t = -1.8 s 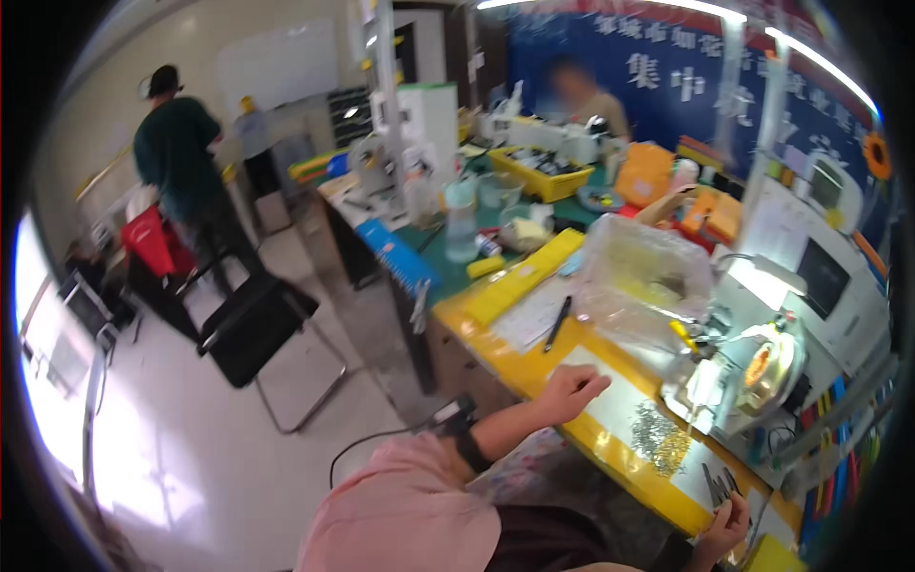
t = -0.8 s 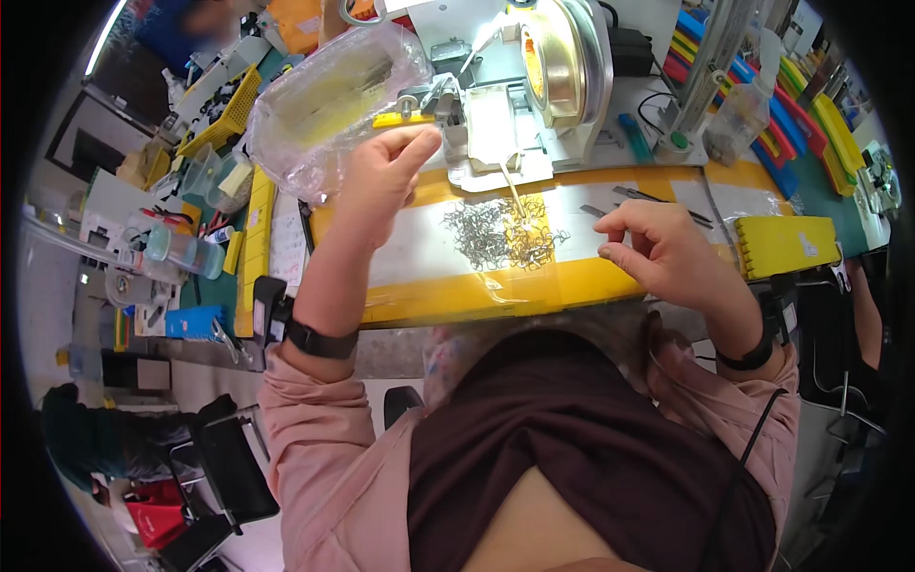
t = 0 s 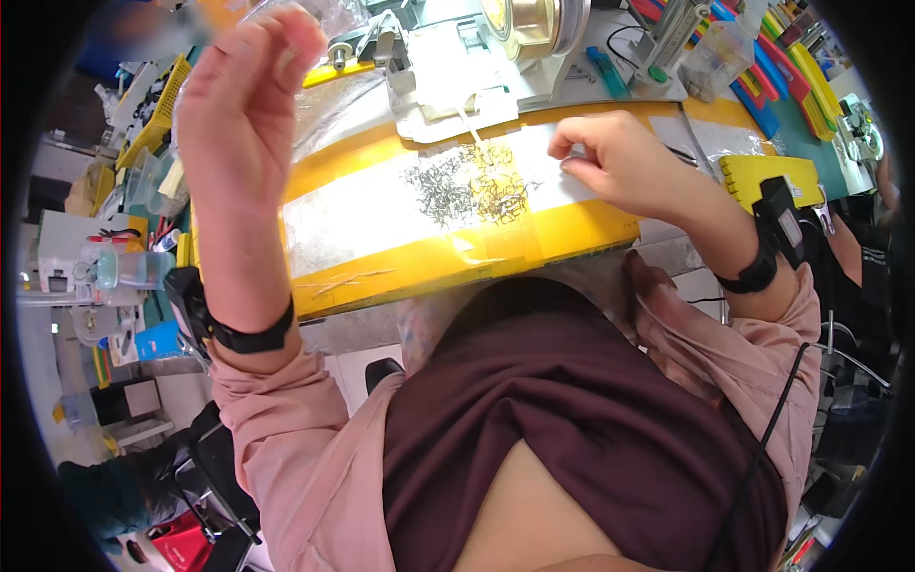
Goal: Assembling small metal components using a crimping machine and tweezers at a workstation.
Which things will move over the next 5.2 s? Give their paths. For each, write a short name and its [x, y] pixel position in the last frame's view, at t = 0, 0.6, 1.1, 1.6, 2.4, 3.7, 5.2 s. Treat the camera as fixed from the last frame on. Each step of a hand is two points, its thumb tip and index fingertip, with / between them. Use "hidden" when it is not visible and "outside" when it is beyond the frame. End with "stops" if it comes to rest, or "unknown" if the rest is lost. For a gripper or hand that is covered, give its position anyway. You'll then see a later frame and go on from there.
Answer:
yellow clamp lever: [335, 71] [335, 71] [335, 71] [335, 71] [334, 76] [372, 87] [372, 87]
small metal fishing hook: hidden [535, 182] [483, 161] [467, 180] [405, 30] hidden hidden
left hand: [244, 41]/[268, 30] [253, 120]/[245, 109] [470, 172]/[481, 167] [462, 183]/[460, 202] [325, 103]/[308, 72] [365, 127]/[328, 75] [450, 256]/[464, 206]
right hand: [572, 170]/[564, 157] [551, 176]/[543, 164] [500, 164]/[518, 134] [488, 178]/[491, 172] [416, 16]/[415, 25] [406, 131]/[419, 39] [797, 29]/[794, 36]

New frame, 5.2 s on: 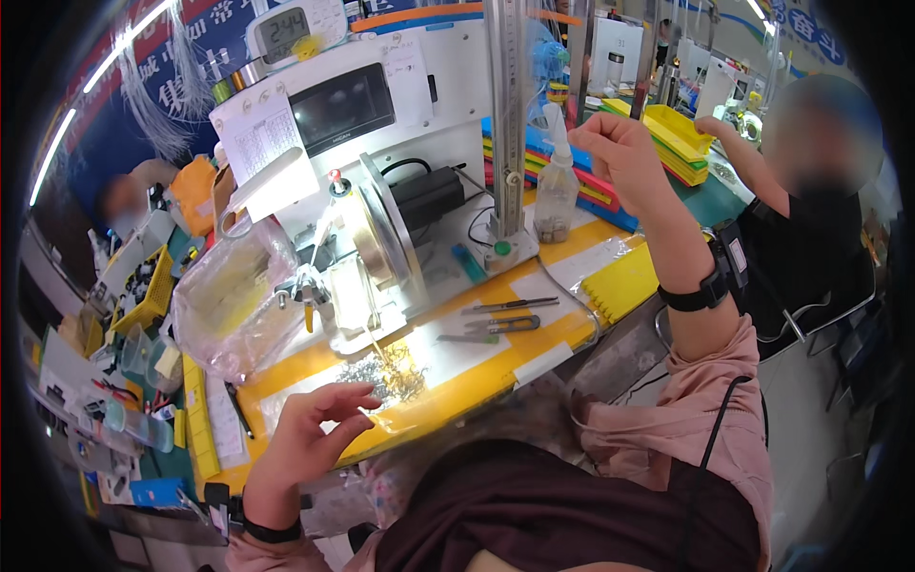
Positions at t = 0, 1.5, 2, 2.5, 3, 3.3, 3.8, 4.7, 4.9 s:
left hand: [367, 420]/[369, 388] [308, 287]/[297, 273] [359, 255]/[351, 247] [283, 285]/[279, 289] [294, 313]/[294, 320] [294, 305]/[297, 308] [289, 309]/[294, 310] [280, 261]/[287, 268] [336, 351]/[326, 346]
right hand: [575, 137]/[578, 145] [445, 202]/[446, 203] [394, 232]/[382, 234] [434, 199]/[436, 200] [466, 191]/[467, 194] [535, 160]/[537, 165] [527, 176]/[532, 186] [353, 341]/[348, 322] [330, 282]/[324, 288]

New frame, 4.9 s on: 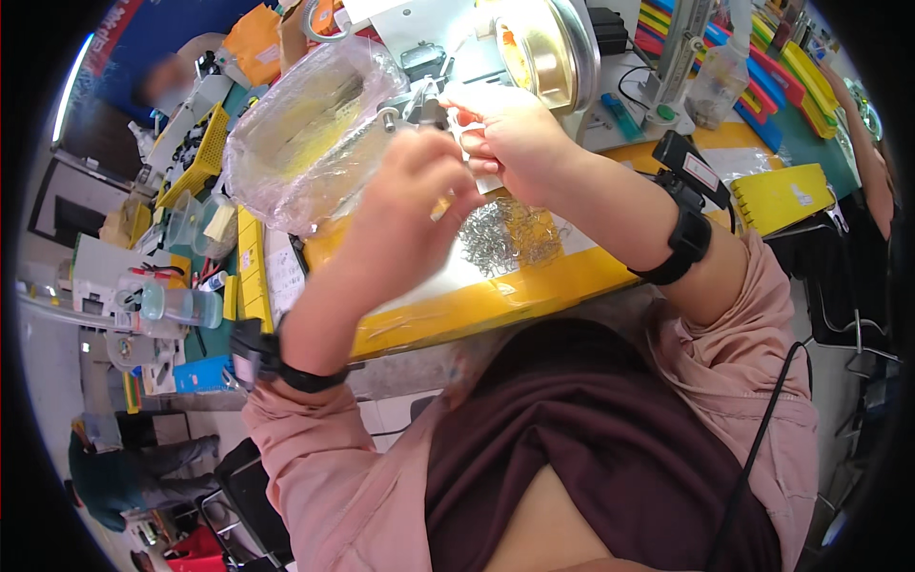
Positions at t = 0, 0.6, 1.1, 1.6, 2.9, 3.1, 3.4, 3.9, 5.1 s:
thin pale stick: [512, 195] [512, 195] [521, 181] [531, 165] [519, 103] [538, 144] [530, 174] [522, 189] [514, 191]
left hand: [466, 195]/[456, 187] [416, 54]/[418, 67] [383, 56]/[392, 55] [450, 146]/[452, 147] [452, 145]/[446, 152] [451, 146]/[445, 152] [453, 144]/[446, 150] [452, 143]/[448, 147] [397, 140]/[398, 148]
right hand: [460, 106]/[448, 113] [448, 66]/[456, 64] [522, 172]/[510, 151] [539, 193]/[529, 163] [565, 126]/[555, 113] [585, 166]/[572, 159] [567, 200]/[562, 189] [560, 228]/[544, 207] [549, 245]/[543, 228]

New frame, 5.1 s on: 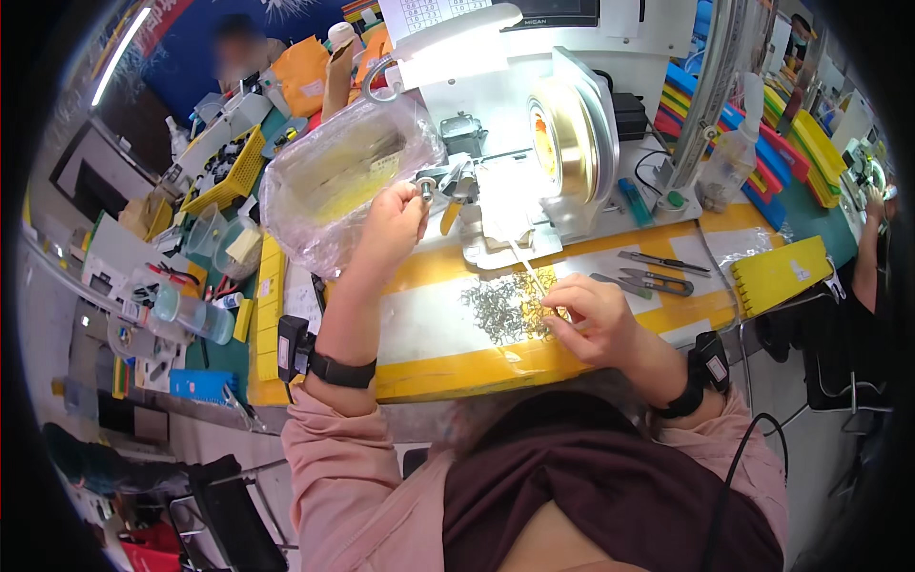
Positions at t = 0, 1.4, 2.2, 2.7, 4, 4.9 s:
metal tweezers: [663, 262] [663, 262] [663, 262] [657, 252] [631, 284] [524, 206]
left hand: [427, 202]/[428, 209] [436, 190]/[436, 188] [430, 187]/[427, 200] [427, 184]/[426, 197] [421, 124]/[424, 136] [432, 123]/[438, 126]
right hand: [556, 316]/[552, 301] [695, 260]/[696, 254] [608, 305]/[597, 292] [691, 254]/[687, 245] [580, 276]/[584, 261] [485, 182]/[500, 161]

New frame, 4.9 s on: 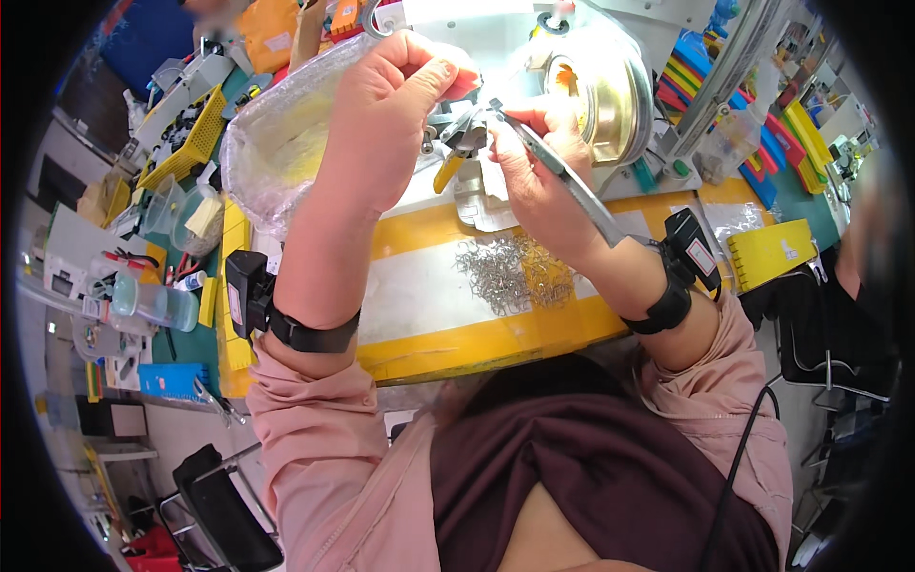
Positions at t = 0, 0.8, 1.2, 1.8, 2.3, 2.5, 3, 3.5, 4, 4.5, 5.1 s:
metal tweezers: [558, 169] [643, 225] stops
black thread snips: [681, 257] [681, 257] [681, 257] [681, 257] [681, 257] [681, 257] [681, 257] [681, 257] [652, 247] [673, 251] [595, 240]
yellow clamp lever: [448, 173] [448, 173] [448, 173] [449, 174] [437, 166] [431, 162] [416, 152] stops
small metal fishing hook: hidden hidden hidden [489, 120] [482, 116] [490, 109] [558, 168] [539, 196] [553, 214] [553, 211] [556, 219]
left hand: [448, 65]/[454, 69] [311, 101]/[290, 85] [324, 108]/[262, 55] [417, 112]/[433, 153] [474, 119]/[451, 96] [477, 110]/[460, 102] [525, 198]/[568, 141] [532, 208]/[526, 179] [543, 216]/[543, 206] [543, 217]/[542, 210] [550, 223]/[550, 216]
right hand: [498, 138]/[515, 116] [647, 219]/[628, 217] [563, 198]/[537, 191] [493, 100]/[500, 114] [489, 99]/[493, 108] [496, 98]/[497, 109] [565, 184]/[576, 208] [550, 182]/[544, 212] [657, 245]/[656, 238] [668, 246]/[660, 238] [586, 255]/[591, 246]

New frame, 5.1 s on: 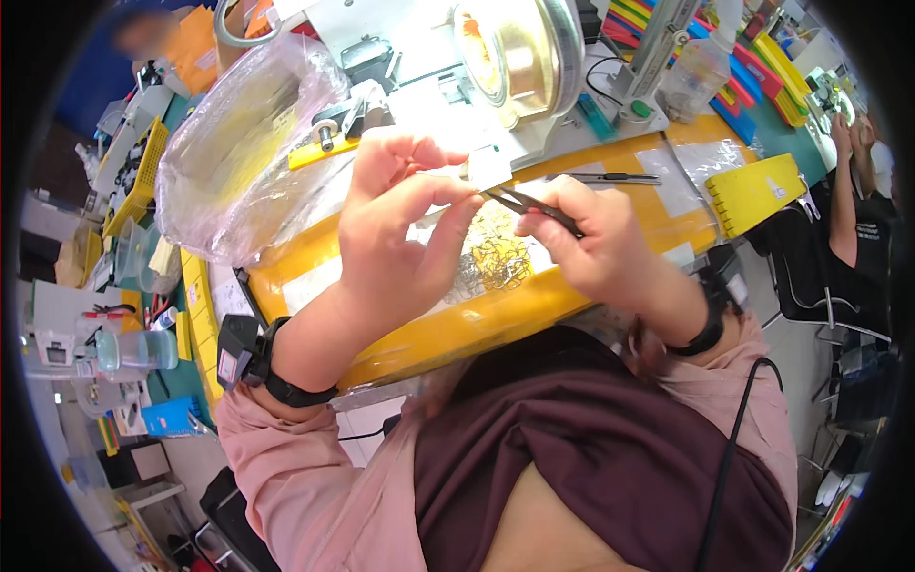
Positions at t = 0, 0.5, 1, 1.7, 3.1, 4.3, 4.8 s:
black thread snips: [535, 209] [620, 205] [620, 205] [620, 205] [620, 205] [614, 189] [619, 171]
white glue bottle: hidden hidden [795, 12] [547, 43] [823, 54] hidden hidden
small metal fishing hook: [479, 194] [463, 184] [466, 184] [474, 193] [451, 179] [454, 187] [457, 189]
left hand: [475, 201]/[469, 194] [454, 188]/[455, 181] [456, 188]/[456, 184] [463, 201]/[453, 197] [440, 182]/[438, 181] [447, 193]/[436, 192] [444, 190]/[441, 193]
right hand: [529, 227]/[532, 215] [701, 152]/[699, 140] outside/[781, 23] [503, 85]/[481, 63] [812, 43]/[805, 60] [627, 206]/[620, 192] [643, 199]/[642, 189]

